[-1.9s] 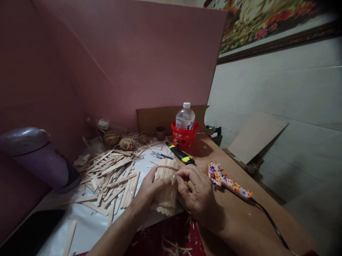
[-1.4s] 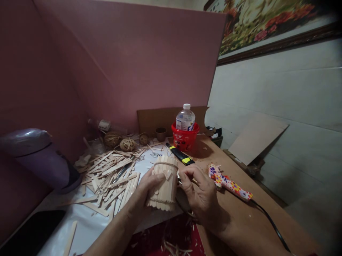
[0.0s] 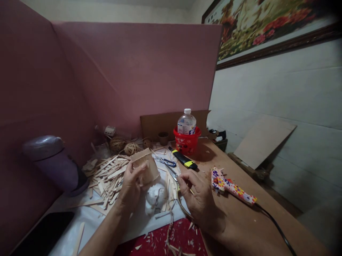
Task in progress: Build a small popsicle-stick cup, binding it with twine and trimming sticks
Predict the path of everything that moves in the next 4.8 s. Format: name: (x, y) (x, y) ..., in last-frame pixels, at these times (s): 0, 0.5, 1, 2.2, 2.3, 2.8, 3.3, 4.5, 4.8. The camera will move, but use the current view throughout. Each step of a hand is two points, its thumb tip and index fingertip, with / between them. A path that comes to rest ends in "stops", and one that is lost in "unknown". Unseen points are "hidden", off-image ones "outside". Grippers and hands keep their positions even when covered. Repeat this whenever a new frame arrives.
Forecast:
popsicle-stick cup: (146, 167) (154, 172) (154, 172) (151, 167) stops
left hand: (147, 164)/(144, 156) (156, 179)/(155, 157) (157, 170)/(144, 149) (151, 171)/(140, 150) (145, 165)/(135, 150) (136, 162)/(136, 173) (136, 162)/(137, 170) (170, 179)/(166, 188) (169, 176)/(167, 188)
right hand: (181, 179)/(180, 186) (181, 180)/(179, 188) (181, 180)/(179, 188) (178, 179)/(178, 185) (176, 181)/(177, 187) (155, 210)/(156, 209) (158, 197)/(156, 200) (166, 175)/(168, 181) (167, 176)/(168, 181)

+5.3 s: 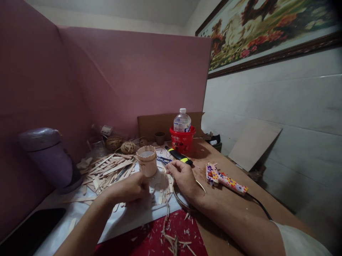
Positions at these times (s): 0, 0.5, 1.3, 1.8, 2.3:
popsicle-stick cup: (148, 161) (148, 161) (131, 153) (146, 160) (148, 162)
left hand: (150, 197)/(144, 200) (147, 157)/(135, 154) (142, 159)/(129, 149) (153, 167)/(143, 156) (128, 167)/(131, 163)
right hand: (168, 164)/(167, 169) (172, 160)/(171, 165) (170, 165)/(169, 172) (172, 168)/(170, 172) (160, 186)/(158, 190)

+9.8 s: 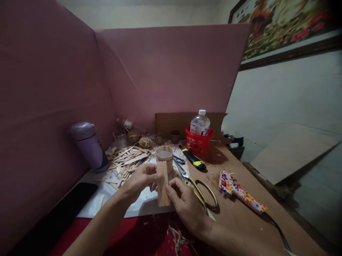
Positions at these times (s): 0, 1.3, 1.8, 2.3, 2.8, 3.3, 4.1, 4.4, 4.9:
bunch of popsicle sticks: (163, 184) (165, 201) (169, 202) (172, 206) (172, 210) (175, 201) (178, 196) (175, 193) (163, 198)
left hand: (165, 174)/(163, 179) (166, 178)/(161, 189) (166, 177)/(163, 188) (169, 180)/(165, 189) (167, 179)/(167, 190) (164, 171)/(167, 180) (155, 166)/(153, 170) (149, 163)/(148, 165) (142, 161)/(143, 164)
right hand: (165, 185)/(167, 193) (165, 184)/(169, 193) (170, 178)/(164, 188) (168, 181)/(164, 187) (166, 184)/(163, 191) (174, 171)/(169, 181) (175, 174)/(175, 189) (174, 173)/(174, 185) (157, 178)/(156, 183)

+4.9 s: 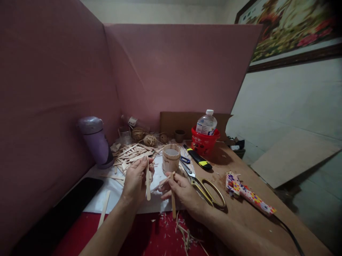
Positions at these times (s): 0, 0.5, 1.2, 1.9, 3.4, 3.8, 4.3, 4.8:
bunch of popsicle sticks: (173, 195) (163, 194) (174, 189) (175, 184) (174, 180) (174, 181) (175, 177) (176, 174)
left hand: (151, 158)/(152, 161) (154, 159)/(155, 163) (169, 170)/(170, 175) (171, 171)/(172, 175) (173, 174)/(170, 182) (172, 175)/(167, 183) (174, 184)/(173, 189) (179, 183)/(176, 184)
right hand: (166, 175)/(164, 180) (165, 176)/(162, 184) (171, 182)/(174, 190) (174, 180)/(177, 189) (174, 186)/(175, 182) (175, 187)/(172, 186) (180, 182)/(176, 189) (181, 177)/(176, 180)

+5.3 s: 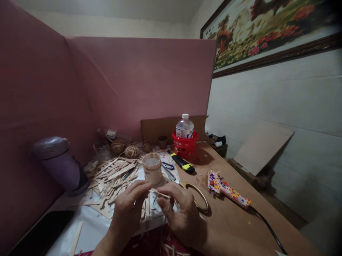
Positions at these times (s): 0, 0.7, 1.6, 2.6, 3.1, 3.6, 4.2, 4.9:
bunch of popsicle sticks: (158, 193) (154, 185) (151, 192) (151, 191) (151, 194) (150, 194) (151, 190) (154, 188)
left hand: (149, 191)/(154, 186) (147, 181)/(147, 180) (152, 192)/(154, 186) (149, 194)/(154, 184) (150, 194)/(154, 190) (150, 194)/(153, 194) (151, 186)/(156, 187) (154, 188)/(157, 189)
right hand: (159, 201)/(155, 194) (162, 195)/(156, 190) (159, 203)/(154, 198) (161, 199)/(160, 202) (157, 206)/(157, 208) (161, 204)/(160, 209) (159, 196)/(156, 200) (159, 192)/(158, 198)

